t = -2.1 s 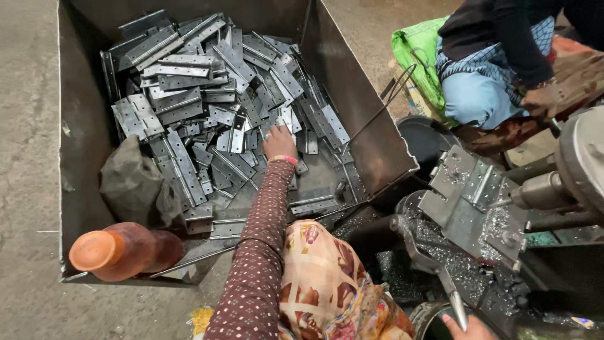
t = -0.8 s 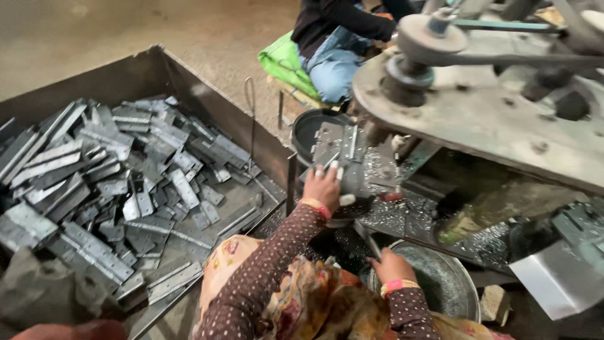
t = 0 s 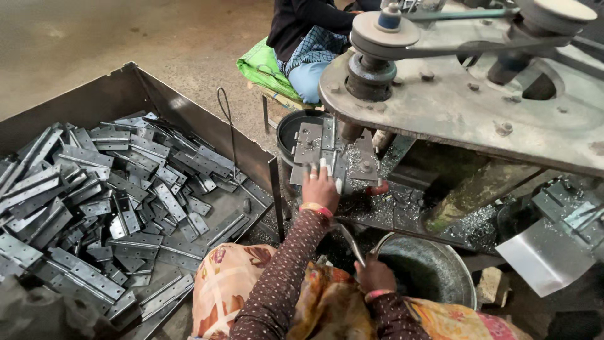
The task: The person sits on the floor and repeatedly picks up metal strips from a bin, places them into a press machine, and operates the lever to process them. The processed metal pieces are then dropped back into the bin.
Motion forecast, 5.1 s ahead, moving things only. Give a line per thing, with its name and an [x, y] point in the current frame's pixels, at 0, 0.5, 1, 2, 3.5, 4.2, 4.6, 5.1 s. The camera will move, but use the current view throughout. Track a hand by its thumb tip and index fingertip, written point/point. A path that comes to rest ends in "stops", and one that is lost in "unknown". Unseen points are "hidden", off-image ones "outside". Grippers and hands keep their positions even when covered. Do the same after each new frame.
bent metal press lever: [349, 239] [349, 229] [349, 220] [348, 238] [351, 233] [350, 228] stops
steel hinge: [332, 167] [333, 160] [332, 160] [334, 152] [334, 173] [336, 173] [335, 179] [332, 162]
left hand: [333, 186]/[329, 183] [335, 185]/[329, 182] [332, 185]/[328, 184] [334, 181]/[331, 178] [335, 209]/[333, 204] [344, 211]/[338, 192] [333, 194]/[329, 187] [336, 170]/[332, 164]
right hand: [356, 262]/[368, 260] [354, 252]/[368, 250] [356, 243]/[367, 242] [352, 258]/[365, 259] [353, 253]/[368, 251] [354, 252]/[369, 251] [355, 246]/[368, 244] [356, 247]/[370, 243]

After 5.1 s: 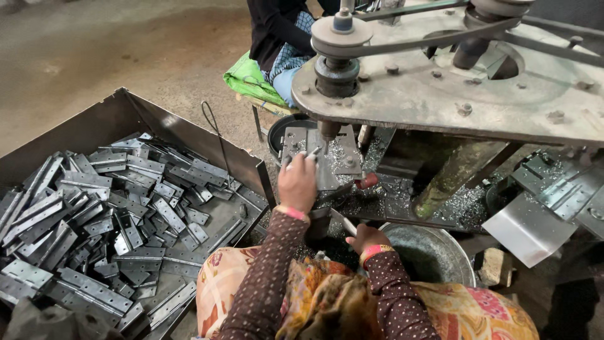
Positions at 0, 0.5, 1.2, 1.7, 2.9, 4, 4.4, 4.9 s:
bent metal press lever: [341, 218] [343, 221] [341, 227] [342, 231] [343, 235] [348, 227] [340, 228] [339, 225]
steel hinge: [311, 159] [297, 175] [317, 163] [317, 154] [312, 143] stops
steel hinge: hidden hidden hidden hidden hidden [157, 215] [261, 169] [320, 184]
left hand: [315, 166]/[311, 161] [293, 190]/[282, 180] [315, 186]/[313, 180] [316, 183]/[314, 181] [317, 178]/[314, 173] [165, 217]/[154, 216] [247, 171]/[241, 155] [324, 210]/[316, 195]
right hand: [348, 239]/[361, 234] [347, 240]/[360, 235] [349, 252]/[359, 250] [348, 257]/[358, 263] [351, 256]/[363, 262] [362, 255]/[375, 250] [353, 256]/[370, 254] [350, 251]/[364, 247]

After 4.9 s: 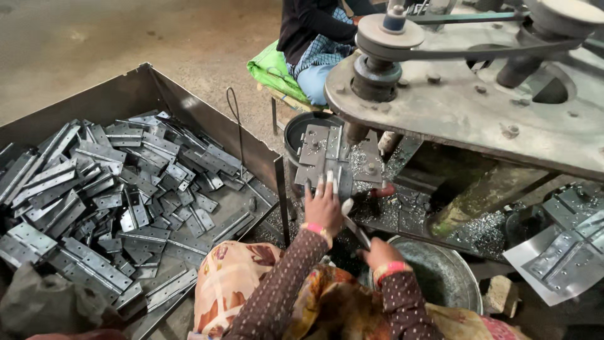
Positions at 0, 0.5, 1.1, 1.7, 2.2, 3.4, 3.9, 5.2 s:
steel hinge: [338, 181] [338, 165] [339, 155] [341, 146] [340, 137] [344, 177] [326, 166] [337, 155]
left hand: [339, 208]/[332, 192] [335, 184]/[332, 184] [337, 184]/[336, 183] [340, 177]/[338, 179] [336, 166]/[335, 167] [345, 205]/[343, 192] [344, 170]/[340, 163] [336, 172]/[331, 169]
right hand: [358, 252]/[373, 250] [360, 258]/[369, 263] [358, 265]/[368, 271] [360, 260]/[369, 261] [360, 247]/[372, 251] [373, 212]/[389, 209] [373, 215]/[392, 212] [355, 252]/[369, 249]

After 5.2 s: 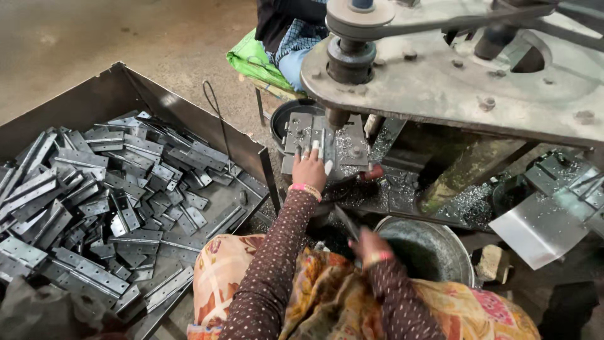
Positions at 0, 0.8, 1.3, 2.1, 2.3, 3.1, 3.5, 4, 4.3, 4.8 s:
steel hinge: [323, 147] [324, 132] [322, 135] [330, 132] stops
steel hinge: hidden hidden hidden [112, 267] [141, 245] [154, 245] [150, 244] [287, 154] [330, 170] [330, 161]
left hand: [322, 164]/[318, 162] [323, 172]/[323, 169] [320, 156]/[319, 156] [123, 264]/[107, 262] [157, 242]/[149, 234] [177, 247]/[152, 238] [171, 256]/[153, 251] [295, 166]/[282, 148] [333, 192]/[324, 185] [338, 176]/[327, 173]
right hand: [348, 242]/[362, 238] [351, 241]/[361, 244] [348, 248]/[359, 252] [350, 239]/[364, 239] [353, 238]/[368, 230] [367, 247]/[381, 242] [364, 246]/[379, 245] [357, 245]/[373, 244] [356, 246]/[370, 241] [357, 240]/[371, 238]

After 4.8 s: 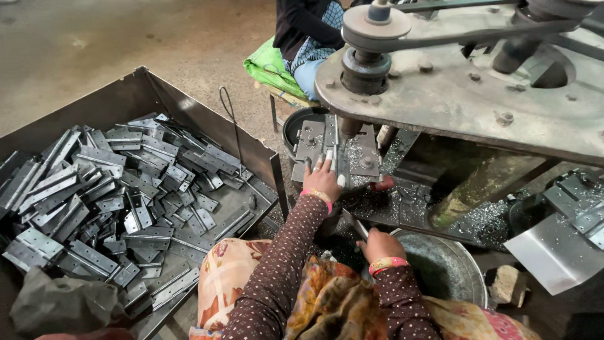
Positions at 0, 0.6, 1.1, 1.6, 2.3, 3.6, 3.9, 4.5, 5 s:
steel hinge: [334, 163] [334, 162] [334, 160] [335, 157] [334, 146] [334, 167] [345, 187] [332, 165] [336, 162]
left hand: [342, 179]/[331, 175] [335, 188]/[329, 176] [330, 186]/[328, 182] [330, 190]/[329, 187] [331, 175]/[330, 175] [332, 200]/[331, 196] [339, 197]/[341, 187] [331, 182]/[317, 177] [337, 191]/[332, 184]
right hand: [358, 244]/[372, 243] [360, 239]/[372, 240] [358, 244]/[371, 246] [357, 258]/[369, 262] [357, 238]/[370, 238] [366, 208]/[381, 209] [374, 211]/[387, 210] [368, 210]/[380, 217] [358, 228]/[376, 235]

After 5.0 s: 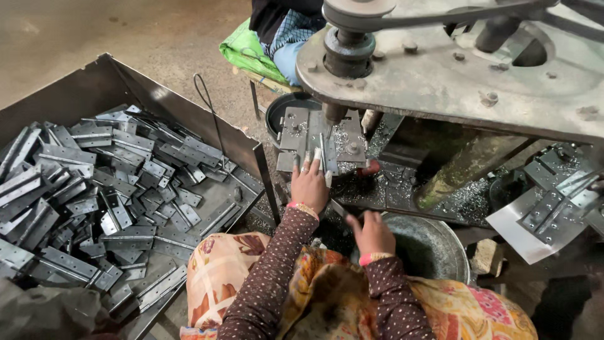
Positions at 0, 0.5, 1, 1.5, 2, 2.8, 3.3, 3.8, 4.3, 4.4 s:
bent metal press lever: [339, 210] [341, 207] [342, 218] [340, 218] [339, 223] [350, 227] [348, 211] [347, 216] [346, 222] [342, 221]
steel hinge: [323, 154] [322, 156] [323, 153] [320, 141] [319, 136] [323, 130] stops
steel hinge: hidden hidden hidden hidden hidden hidden [120, 215] [124, 220] [294, 130] [297, 133]
left hand: [325, 183]/[320, 176] [325, 184]/[322, 181] [321, 176]/[318, 175] [317, 176]/[317, 174] [319, 168]/[319, 165] [318, 176]/[318, 171] [144, 236]/[151, 216] [156, 228]/[159, 224] [295, 150]/[300, 131] [308, 160]/[311, 148]
right hand: [348, 220]/[365, 225] [346, 230]/[363, 225] [346, 241]/[358, 237] [347, 243]/[357, 245] [346, 249]/[357, 250] [353, 248]/[367, 244] [359, 242]/[375, 240] [360, 243]/[376, 241] [352, 247]/[367, 246] [351, 248]/[366, 246]

